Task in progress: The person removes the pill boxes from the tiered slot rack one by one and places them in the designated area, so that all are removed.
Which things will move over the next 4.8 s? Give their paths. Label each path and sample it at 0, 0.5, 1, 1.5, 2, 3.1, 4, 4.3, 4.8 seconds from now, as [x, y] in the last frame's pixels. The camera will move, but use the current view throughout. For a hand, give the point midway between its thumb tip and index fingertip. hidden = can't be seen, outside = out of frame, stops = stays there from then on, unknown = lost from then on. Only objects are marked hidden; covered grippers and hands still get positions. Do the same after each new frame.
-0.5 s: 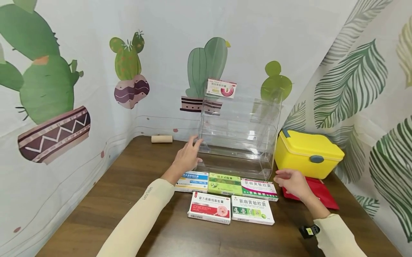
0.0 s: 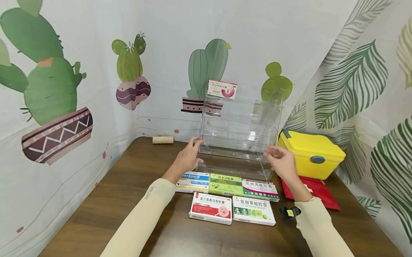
white pill box with pink-red rings: [222, 90] [222, 90] [222, 90] [222, 90] [222, 90] [223, 90] [234, 84] [236, 86] [238, 111]
right hand: [267, 151] [260, 125] [253, 112] [248, 101] [245, 88] [237, 85] [250, 78] [253, 82] [257, 105]

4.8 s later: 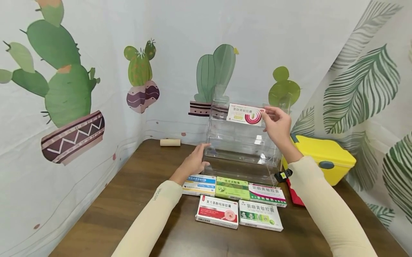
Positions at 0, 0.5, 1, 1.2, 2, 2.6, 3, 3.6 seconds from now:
white pill box with pink-red rings: [245, 115] [249, 141] [264, 170] [275, 184] [302, 212] [295, 219] [287, 217] [277, 216]
white and green pill box: [260, 216] [260, 216] [260, 216] [260, 216] [260, 216] [255, 213] [248, 212] [240, 211]
red and white pill box: [218, 212] [218, 212] [218, 212] [218, 212] [218, 212] [214, 210] [207, 210] [198, 210]
right hand: [264, 109] [268, 137] [283, 166] [294, 179] [318, 207] [308, 215] [302, 215] [294, 213]

